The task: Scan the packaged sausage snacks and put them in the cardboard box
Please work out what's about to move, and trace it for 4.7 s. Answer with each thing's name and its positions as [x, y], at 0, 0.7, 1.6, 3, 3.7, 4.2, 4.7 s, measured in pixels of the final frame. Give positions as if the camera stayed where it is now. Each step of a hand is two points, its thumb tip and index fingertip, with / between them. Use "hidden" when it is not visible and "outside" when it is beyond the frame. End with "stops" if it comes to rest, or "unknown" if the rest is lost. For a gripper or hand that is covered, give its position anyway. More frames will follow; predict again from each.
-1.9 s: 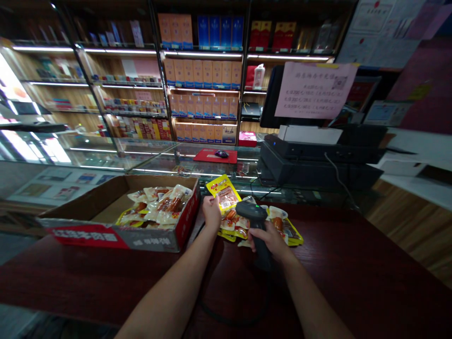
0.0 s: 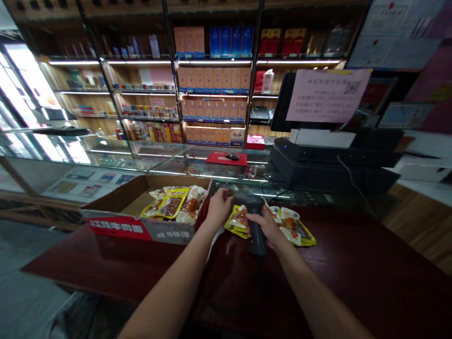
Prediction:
black handheld barcode scanner: [255, 219] [280, 224] [278, 224] [271, 221] [280, 226] [277, 228] [267, 239]
sausage snack in white wrapper: hidden [237, 201] [240, 202] [183, 201] stops
yellow snack packet: [237, 219] [237, 219] [237, 219] [246, 220] [242, 217] [221, 199] [228, 204]
left hand: [230, 197]/[229, 192] [239, 210]/[234, 206] [240, 211]/[237, 206] [244, 206]/[240, 207] [239, 217]/[237, 217] [231, 203]/[231, 202] [235, 203]/[236, 205]
right hand: [246, 215]/[246, 216] [270, 219]/[269, 219] [268, 220]/[270, 224] [262, 214]/[262, 220] [272, 221]/[272, 222] [270, 225]/[268, 225] [260, 238]/[256, 233]

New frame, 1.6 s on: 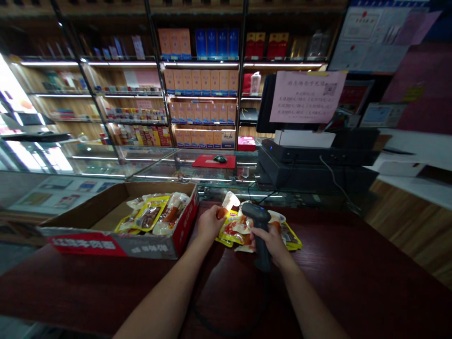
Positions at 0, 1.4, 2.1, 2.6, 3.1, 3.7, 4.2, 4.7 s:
black handheld barcode scanner: [261, 232] [252, 229] [263, 233] [259, 236] [249, 248] [248, 246] [228, 230] [214, 230]
sausage snack in white wrapper: [225, 208] [162, 211] [162, 211] [162, 211] [162, 211] [162, 211] hidden hidden
yellow snack packet: [231, 227] [232, 226] [229, 223] [206, 205] [213, 210] [216, 209] [174, 187] [169, 199]
left hand: [224, 218]/[221, 213] [227, 213]/[224, 214] [225, 223]/[222, 224] [215, 210]/[214, 209] [220, 210]/[221, 212] [222, 209]/[224, 213] [165, 190]/[166, 193] [155, 192]/[159, 191]
right hand: [250, 228]/[253, 232] [243, 222]/[244, 228] [255, 228]/[255, 229] [252, 234]/[251, 233] [240, 249]/[238, 243] [240, 245]/[237, 240] [218, 225]/[218, 226] [205, 226]/[205, 224]

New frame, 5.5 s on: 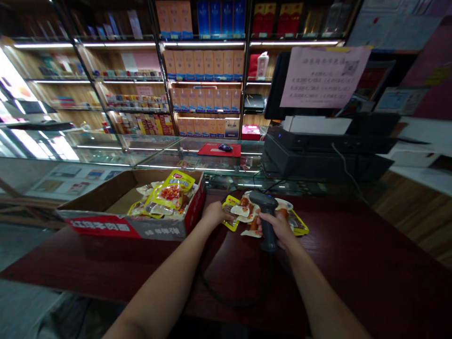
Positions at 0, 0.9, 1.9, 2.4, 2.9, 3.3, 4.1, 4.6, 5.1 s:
black handheld barcode scanner: [267, 218] [258, 227] [256, 225] [231, 219] [213, 218] [234, 218] [270, 216] [265, 219] [264, 221]
yellow snack packet: [231, 213] [225, 193] [226, 190] [179, 188] [174, 191] [171, 190] [163, 193] stops
sausage snack in white wrapper: hidden hidden hidden hidden hidden [224, 210] [236, 204] [228, 197] [226, 196]
left hand: [232, 218]/[222, 213] [222, 197]/[221, 196] [220, 193]/[218, 197] [167, 184]/[165, 182] [175, 197]/[171, 186] [172, 192]/[167, 181] [232, 213]/[227, 206] [222, 206]/[224, 199] [221, 201]/[224, 194]
right hand: [258, 214]/[259, 213] [249, 226]/[248, 224] [248, 220]/[247, 220] [221, 214]/[220, 212] [205, 215]/[204, 213] [226, 213]/[224, 212] [262, 212]/[259, 210] [257, 215]/[255, 213] [254, 216]/[255, 217]

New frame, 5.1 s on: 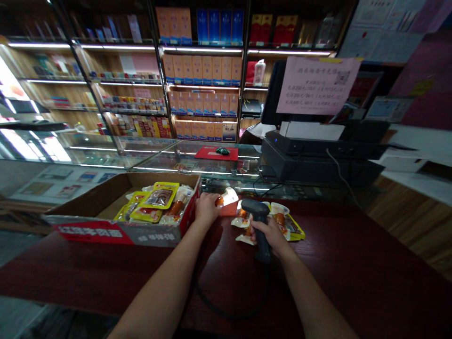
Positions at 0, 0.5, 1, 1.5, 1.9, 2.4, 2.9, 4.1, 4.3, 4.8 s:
black handheld barcode scanner: [261, 226] [260, 225] [240, 220] [222, 219] [254, 221] [272, 224] [268, 226] [268, 226] [261, 228] [222, 221]
sausage snack in white wrapper: [223, 200] [225, 198] [182, 182] [171, 193] [165, 201] [165, 201] [165, 201] [165, 201] [165, 201] hidden
sausage snack in white wrapper: [242, 215] [242, 215] [242, 215] [242, 215] [242, 215] [239, 210] [233, 206] [231, 198] [227, 192] [160, 184]
left hand: [218, 205]/[221, 198] [219, 206]/[223, 198] [181, 188]/[179, 185] [167, 187]/[168, 180] [225, 201]/[225, 198] [243, 221]/[232, 212] [223, 212]/[224, 204] [221, 207]/[221, 201] [217, 201]/[217, 195] [158, 191]/[154, 188]
right hand: [251, 221]/[252, 222] [251, 221]/[251, 222] [231, 213]/[230, 212] [213, 213]/[212, 211] [245, 215]/[245, 215] [263, 218]/[263, 223] [260, 220]/[260, 221] [258, 221]/[259, 224] [252, 220]/[252, 222] [213, 213]/[212, 213]

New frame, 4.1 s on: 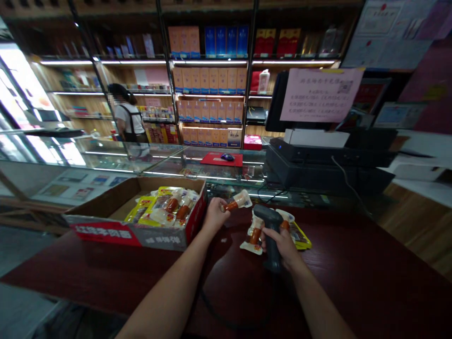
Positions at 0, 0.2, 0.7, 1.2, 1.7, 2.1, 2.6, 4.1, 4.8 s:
black handheld barcode scanner: [271, 233] [264, 235] [226, 225] [214, 226] [264, 228] [275, 230] [271, 233] [255, 228] [212, 223]
sausage snack in white wrapper: [235, 203] [231, 197] [166, 188] [161, 195] stops
sausage snack in white wrapper: [255, 236] [255, 236] [255, 236] [255, 236] [255, 236] [254, 228] [235, 210] [224, 194] [169, 199]
left hand: [225, 212]/[225, 207] [222, 206]/[221, 200] [166, 195]/[162, 192] [167, 195]/[162, 193] [245, 223]/[241, 221] [252, 240]/[247, 231] [235, 215]/[230, 210] [221, 200]/[217, 196] [173, 203]/[172, 199]
right hand: [262, 227]/[263, 231] [256, 226]/[256, 228] [217, 217]/[217, 218] [206, 219]/[205, 219] [255, 221]/[254, 220] [268, 223]/[266, 223] [262, 226]/[262, 228] [245, 220]/[245, 221] [203, 216]/[203, 217]

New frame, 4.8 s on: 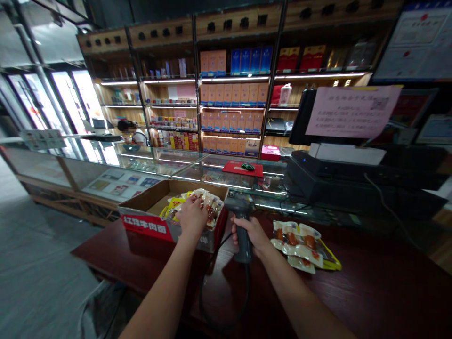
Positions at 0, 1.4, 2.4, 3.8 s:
black handheld barcode scanner: [242, 227] [305, 241] [297, 245] [251, 226]
sausage snack in white wrapper: [201, 202] [206, 210] [206, 210] hidden
sausage snack in white wrapper: [279, 234] [268, 231] [254, 217] [198, 191]
left hand: [204, 205]/[203, 202] [265, 241]/[259, 232] [250, 213]/[246, 215] [194, 191]/[191, 193]
right hand: [234, 219]/[232, 221] [297, 232]/[296, 236] [288, 237]/[286, 238] [243, 218]/[242, 219]

